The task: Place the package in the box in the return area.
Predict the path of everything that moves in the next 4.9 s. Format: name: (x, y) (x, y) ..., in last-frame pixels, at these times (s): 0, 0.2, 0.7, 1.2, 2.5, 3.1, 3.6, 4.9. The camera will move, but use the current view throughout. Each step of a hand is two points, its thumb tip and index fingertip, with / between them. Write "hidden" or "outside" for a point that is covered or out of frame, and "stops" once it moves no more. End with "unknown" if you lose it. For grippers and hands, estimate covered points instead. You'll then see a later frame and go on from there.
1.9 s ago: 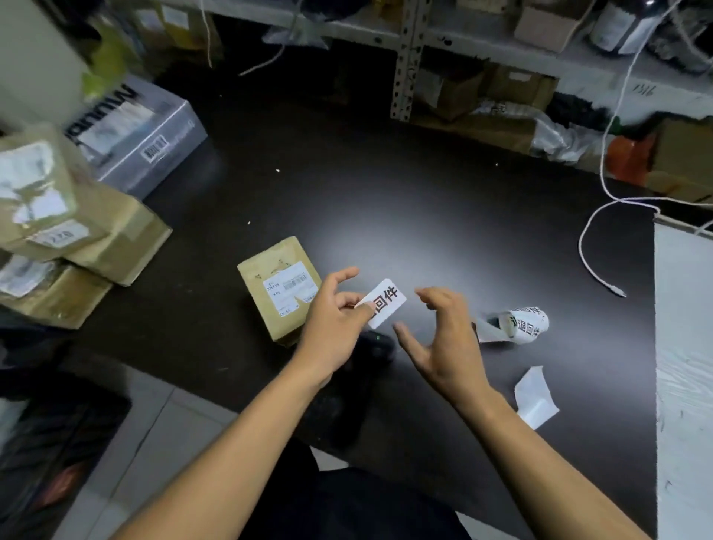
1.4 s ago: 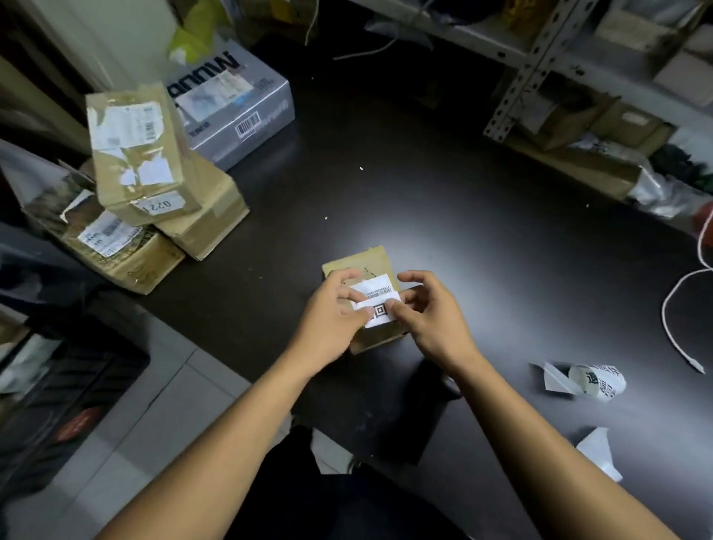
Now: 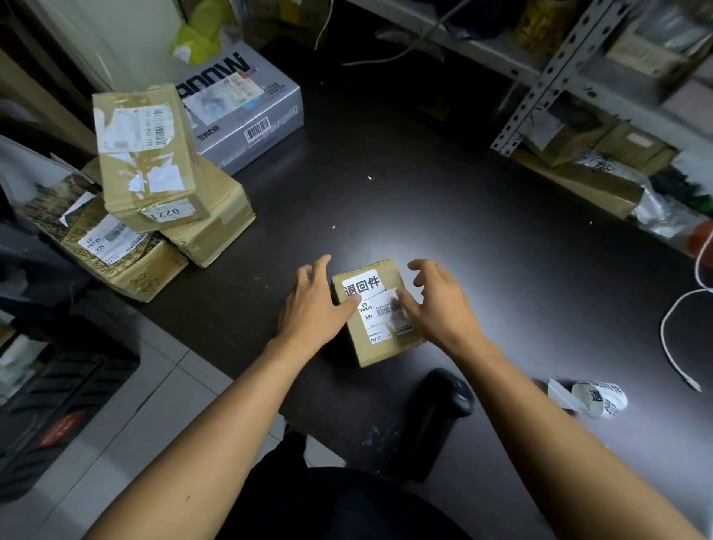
small cardboard box: (377, 312) (372, 313) (376, 316) (374, 316) (361, 318) (350, 320) (199, 412) outside
white return sticker: (362, 286) (354, 288) (358, 287) (358, 287) (362, 289) (348, 293) (172, 389) outside
left hand: (359, 294)/(326, 251) (352, 297)/(326, 250) (369, 299)/(347, 251) (370, 309)/(354, 261) (355, 322)/(361, 282) (338, 346)/(338, 287) (193, 462)/(150, 404) outside
right hand: (399, 287)/(410, 262) (412, 295)/(423, 273) (433, 321)/(446, 302) (440, 338)/(452, 321) (369, 322)/(378, 291) (352, 345)/(379, 292) (201, 450)/(209, 371) outside

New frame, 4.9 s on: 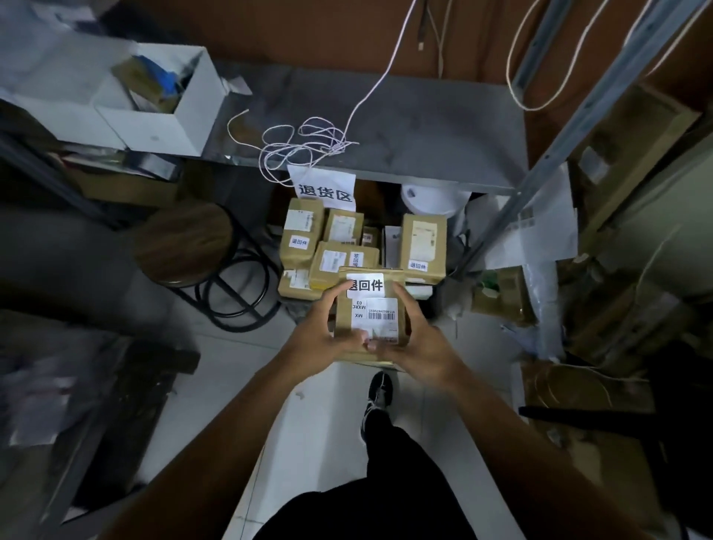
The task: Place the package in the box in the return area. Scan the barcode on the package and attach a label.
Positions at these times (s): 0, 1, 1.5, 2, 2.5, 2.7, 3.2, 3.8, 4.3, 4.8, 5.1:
small cardboard box: (371, 311) (340, 204) (337, 219) (338, 217) (336, 218) (336, 218) (336, 218) hidden hidden hidden hidden
white return sticker: (365, 285) (334, 190) (333, 205) (334, 203) (334, 205) (334, 205) (334, 205) hidden hidden hidden hidden
left hand: (366, 334)/(352, 281) (336, 208)/(325, 186) (332, 221)/(325, 200) (333, 221)/(328, 197) (360, 219)/(363, 199) (394, 247)/(405, 221) (569, 453)/(593, 414) outside outside outside outside
right hand: (361, 346)/(390, 281) (335, 215)/(347, 184) (333, 229)/(344, 201) (336, 225)/(348, 202) (377, 221)/(396, 207) (413, 253)/(443, 236) (581, 514)/(639, 515) outside outside outside outside

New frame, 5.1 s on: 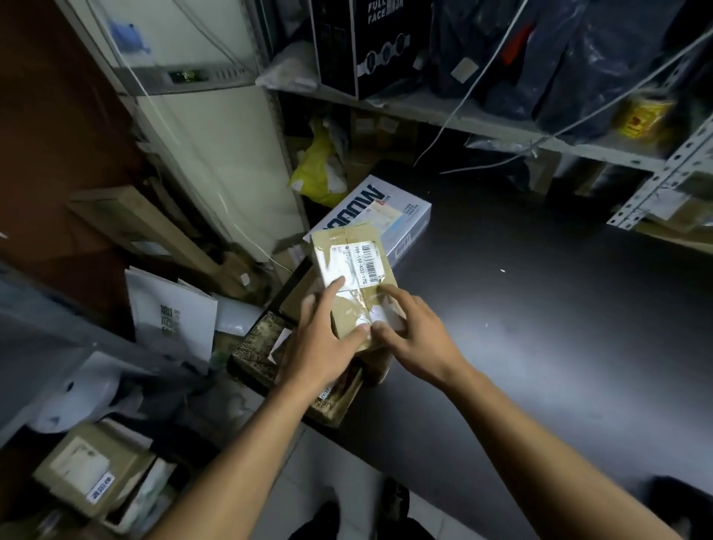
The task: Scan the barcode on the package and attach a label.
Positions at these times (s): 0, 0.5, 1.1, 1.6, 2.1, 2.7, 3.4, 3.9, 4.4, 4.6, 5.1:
long taped cardboard box with torn labels: (358, 284) (499, 361) (591, 469) (605, 465) (609, 465) (610, 464) (607, 461) (584, 448) (593, 453) stops
black barcode scanner: (682, 507) (682, 507) (682, 507) (684, 528) (706, 524) outside outside outside outside (707, 531) (707, 531)
left hand: (365, 323)/(341, 276) (478, 411)/(488, 350) (587, 522)/(596, 454) (599, 516)/(613, 452) (603, 514)/(617, 449) (602, 510)/(616, 448) (601, 509)/(618, 446) (595, 499)/(585, 439) (618, 499)/(608, 434) (696, 511)/(697, 454) outside
right hand: (376, 321)/(379, 284) (481, 417)/(526, 370) (585, 529)/(615, 497) outside outside outside outside outside outside outside outside

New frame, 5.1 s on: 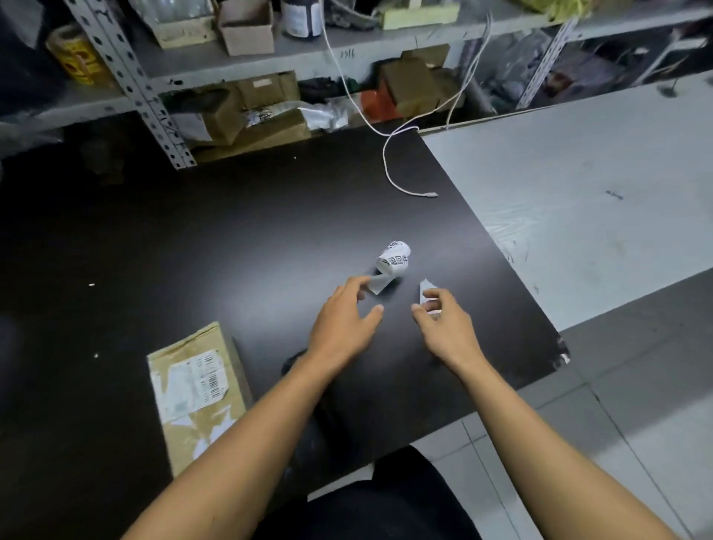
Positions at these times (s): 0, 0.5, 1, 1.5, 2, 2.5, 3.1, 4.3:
roll of white return stickers: (393, 258) (394, 259) (399, 259) (396, 264) (401, 259) (407, 267) stops
white return sticker: hidden (397, 258) (402, 255) (400, 257) (438, 238) (310, 309) (213, 469) (202, 446)
left hand: (380, 307)/(371, 279) (393, 271)/(375, 244) (394, 272)/(375, 240) (397, 272)/(387, 228) (390, 284)/(368, 246) (308, 308)/(281, 291) (211, 472)/(180, 420) (182, 447)/(139, 398)
right hand: (415, 304)/(422, 293) (425, 265)/(423, 256) (406, 266)/(399, 248) (401, 266)/(394, 254) (450, 232)/(454, 220) (324, 323)/(328, 306) (224, 455)/(216, 428) (207, 434)/(210, 367)

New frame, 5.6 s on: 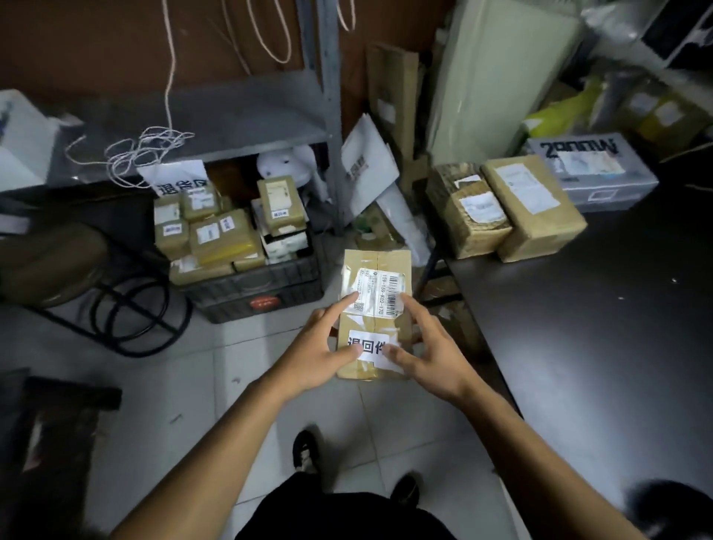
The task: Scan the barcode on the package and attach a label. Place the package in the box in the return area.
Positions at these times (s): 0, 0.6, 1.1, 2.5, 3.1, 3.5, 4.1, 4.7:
long taped cardboard box with torn labels: (374, 314) (212, 270) (161, 214) (157, 200) (157, 207) (157, 207) hidden hidden
white return sticker: (371, 347) (211, 294) (164, 228) (158, 214) (156, 215) (156, 215) hidden hidden
left hand: (359, 344)/(357, 291) (199, 294)/(185, 253) (154, 229)/(134, 197) (153, 212)/(147, 196) (183, 168)/(191, 150) (281, 201)/(296, 176) (422, 209)/(441, 189) (460, 179)/(474, 156)
right hand: (382, 347)/(399, 290) (215, 285)/(225, 240) (163, 219)/(166, 187) (162, 208)/(168, 190) (188, 169)/(213, 151) (295, 215)/(331, 201) (430, 232)/(470, 226) (473, 219)/(506, 207)

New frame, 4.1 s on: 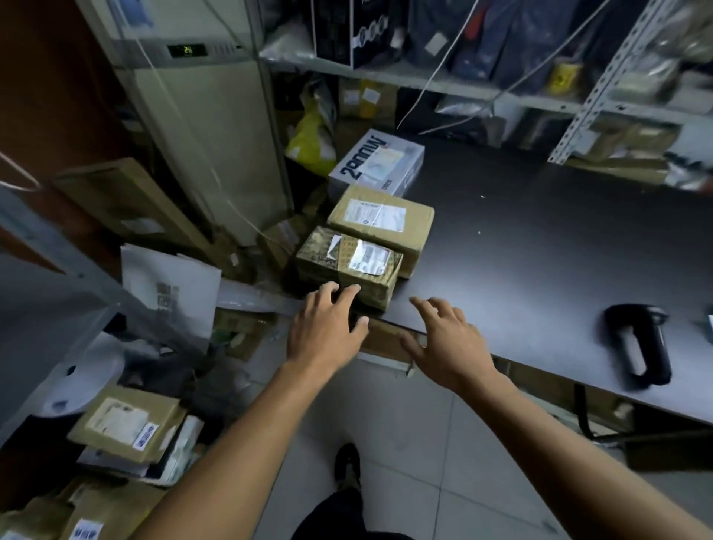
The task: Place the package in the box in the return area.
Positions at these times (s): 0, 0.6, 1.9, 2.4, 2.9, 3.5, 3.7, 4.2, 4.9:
black barcode scanner: (644, 340) (644, 340) (644, 340) (644, 340) (644, 340) (634, 335) (655, 314) (654, 275) (673, 274)
patterned brown cardboard box: (350, 265) (353, 262) (510, 309) (537, 291) (553, 283) (550, 286) (547, 281) (544, 267) (548, 267)
left hand: (363, 314)/(354, 281) (344, 253)/(331, 225) (514, 304)/(494, 282) (548, 287)/(525, 267) (563, 276)/(555, 250) (564, 297)/(579, 261) (561, 291)/(578, 258) (557, 279)/(574, 247) (558, 278)/(575, 246)
right hand: (398, 328)/(412, 290) (396, 279)/(402, 246) (558, 319)/(555, 312) (590, 298)/(586, 292) (603, 290)/(601, 281) (639, 330)/(642, 335) (662, 318)/(662, 314) (690, 288)/(674, 270) outside/(701, 270)

